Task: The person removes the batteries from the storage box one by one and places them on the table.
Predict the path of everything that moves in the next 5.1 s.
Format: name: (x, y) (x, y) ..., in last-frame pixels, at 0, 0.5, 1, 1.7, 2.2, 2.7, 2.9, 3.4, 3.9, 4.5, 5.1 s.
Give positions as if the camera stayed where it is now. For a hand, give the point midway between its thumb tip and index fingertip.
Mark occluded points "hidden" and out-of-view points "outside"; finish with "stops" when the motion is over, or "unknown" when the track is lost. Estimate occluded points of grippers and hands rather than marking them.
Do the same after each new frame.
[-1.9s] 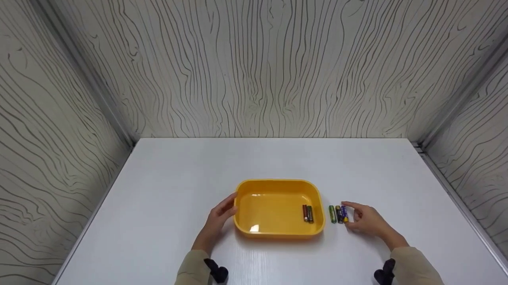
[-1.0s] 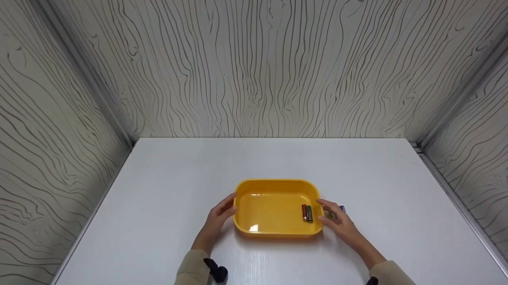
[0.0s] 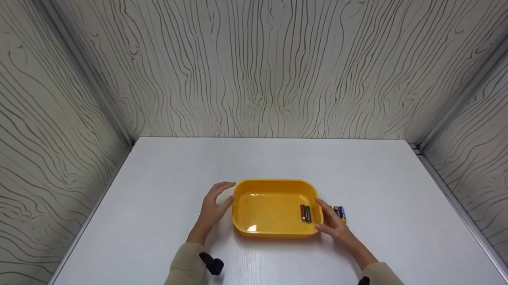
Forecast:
red battery: (303, 213) (303, 213) (303, 213) (303, 213) (303, 213) (302, 211) (301, 210) (295, 202) (284, 202) (263, 200) (242, 200)
left hand: (243, 196) (276, 207) (295, 214) (308, 219) (309, 222) (309, 221) (309, 219) (303, 212) (292, 211) (271, 209) (250, 208)

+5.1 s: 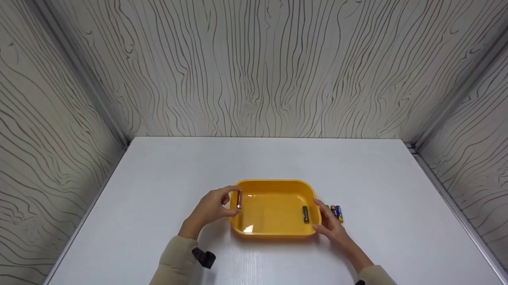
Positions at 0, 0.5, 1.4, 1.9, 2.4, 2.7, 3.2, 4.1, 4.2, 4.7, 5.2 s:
red battery: (239, 199) (222, 201) (224, 212) stops
left hand: (247, 208) (231, 209) (232, 220) (232, 219) (231, 210) (236, 201) (255, 200) (292, 210) (296, 212) (309, 221) (312, 223)

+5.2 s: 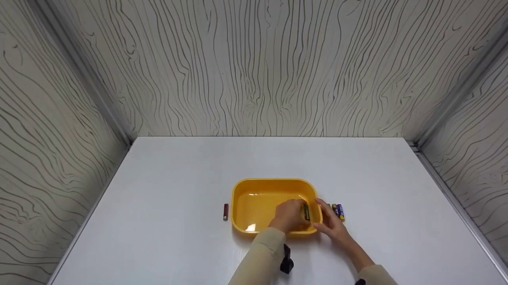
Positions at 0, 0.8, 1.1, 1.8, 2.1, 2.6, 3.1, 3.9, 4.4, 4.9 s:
dark green and black battery: (306, 212) (307, 211) (306, 208) (299, 201) (291, 199) (274, 197) (258, 196) (237, 198) (226, 202) (223, 206)
left hand: (314, 222) (315, 221) (315, 217) (307, 209) (299, 208) (282, 207) (267, 205) (246, 205) (236, 210) (233, 214)

